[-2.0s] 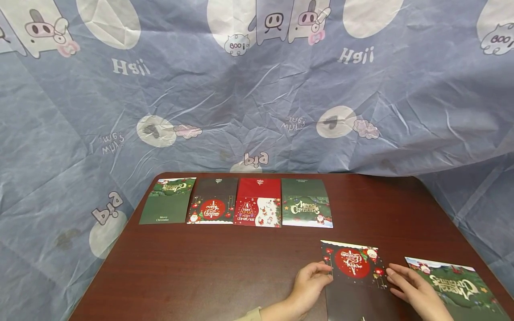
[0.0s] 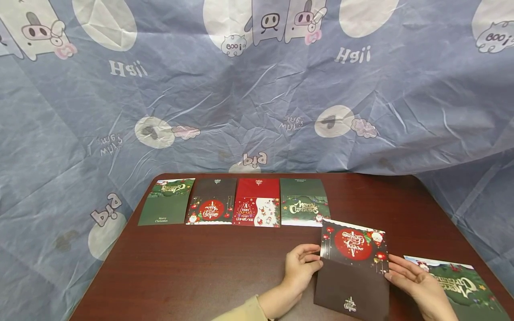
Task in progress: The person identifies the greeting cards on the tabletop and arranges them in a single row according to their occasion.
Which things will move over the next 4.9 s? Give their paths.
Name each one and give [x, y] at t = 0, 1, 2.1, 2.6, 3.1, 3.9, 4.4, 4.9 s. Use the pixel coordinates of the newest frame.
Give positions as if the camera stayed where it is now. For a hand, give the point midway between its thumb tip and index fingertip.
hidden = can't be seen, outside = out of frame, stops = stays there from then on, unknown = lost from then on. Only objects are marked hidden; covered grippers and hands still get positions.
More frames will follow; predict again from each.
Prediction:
dark brown Christmas card with red circle: [353, 267] [355, 244] [359, 227] [361, 222] [362, 217] [357, 208] [355, 205] [355, 205]
left hand: [328, 257] [332, 238] [338, 225] [344, 219] [345, 212] [349, 205] [345, 203] [347, 207]
right hand: [393, 265] [390, 242] [390, 225] [390, 220] [390, 213] [390, 205] [386, 201] [391, 206]

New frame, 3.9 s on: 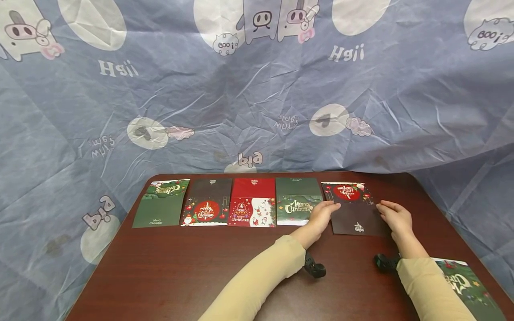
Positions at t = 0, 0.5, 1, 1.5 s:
left hand: [344, 204] [341, 202] [342, 206] [346, 215]
right hand: [385, 203] [381, 200] [386, 204] [400, 213]

